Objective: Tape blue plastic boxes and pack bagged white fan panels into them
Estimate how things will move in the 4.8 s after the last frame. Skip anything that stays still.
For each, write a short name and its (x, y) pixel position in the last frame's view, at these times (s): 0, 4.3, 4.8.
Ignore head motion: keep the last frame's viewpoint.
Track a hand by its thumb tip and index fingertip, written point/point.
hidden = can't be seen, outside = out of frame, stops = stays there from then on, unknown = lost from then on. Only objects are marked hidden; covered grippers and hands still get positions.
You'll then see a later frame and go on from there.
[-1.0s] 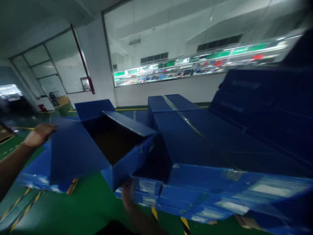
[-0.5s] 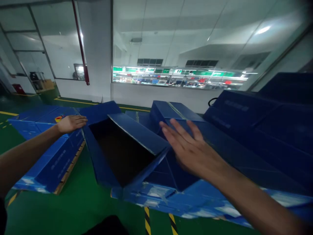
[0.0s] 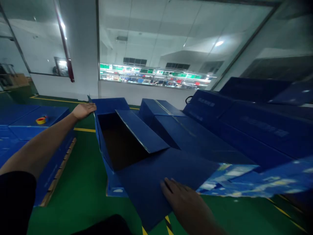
blue plastic box with white fan panels: hidden (61, 119) (54, 116)
left hand: (92, 109)/(95, 110) (34, 146)/(34, 150) (50, 126)/(46, 134)
right hand: (176, 193)/(160, 182) (65, 110)/(69, 109) unknown

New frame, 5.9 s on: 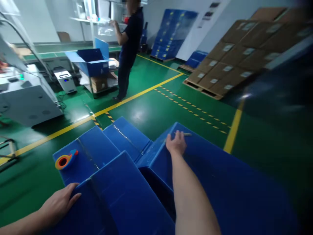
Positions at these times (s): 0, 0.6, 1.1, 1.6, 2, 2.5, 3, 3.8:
blue plastic box with white fan panels: (115, 202) (110, 196) (112, 216) outside outside outside outside outside
utility knife: (185, 134) (167, 134) (154, 182) (164, 193) (168, 194) (96, 174) (103, 172) (98, 196)
left hand: (78, 192)/(79, 187) (77, 197)/(80, 187) (73, 202)/(83, 188) (70, 203)/(76, 192) (76, 216)/(82, 195) (80, 206)/(82, 199) (77, 202)/(81, 200) (81, 193)/(80, 199)
right hand: (169, 133)/(176, 130) (165, 138)/(170, 138) (150, 184)/(154, 188) (160, 204)/(163, 199) (159, 199)/(164, 198) (94, 170)/(100, 169) (105, 165)/(105, 168) (96, 204)/(101, 202)

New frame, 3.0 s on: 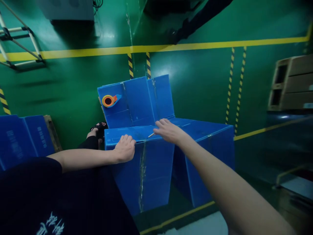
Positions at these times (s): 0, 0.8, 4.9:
blue plastic box with white fan panels: (142, 168) (142, 177) (127, 205)
utility knife: (153, 134) (152, 153) (229, 215)
left hand: (134, 147)/(134, 145) (139, 144)/(134, 144) (66, 198)/(70, 196)
right hand: (158, 131)/(156, 133) (149, 155)/(148, 152) (144, 194)/(151, 188)

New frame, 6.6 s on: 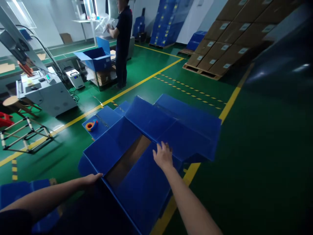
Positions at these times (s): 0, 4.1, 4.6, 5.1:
blue plastic box with white fan panels: (137, 163) hidden (111, 176) (124, 167)

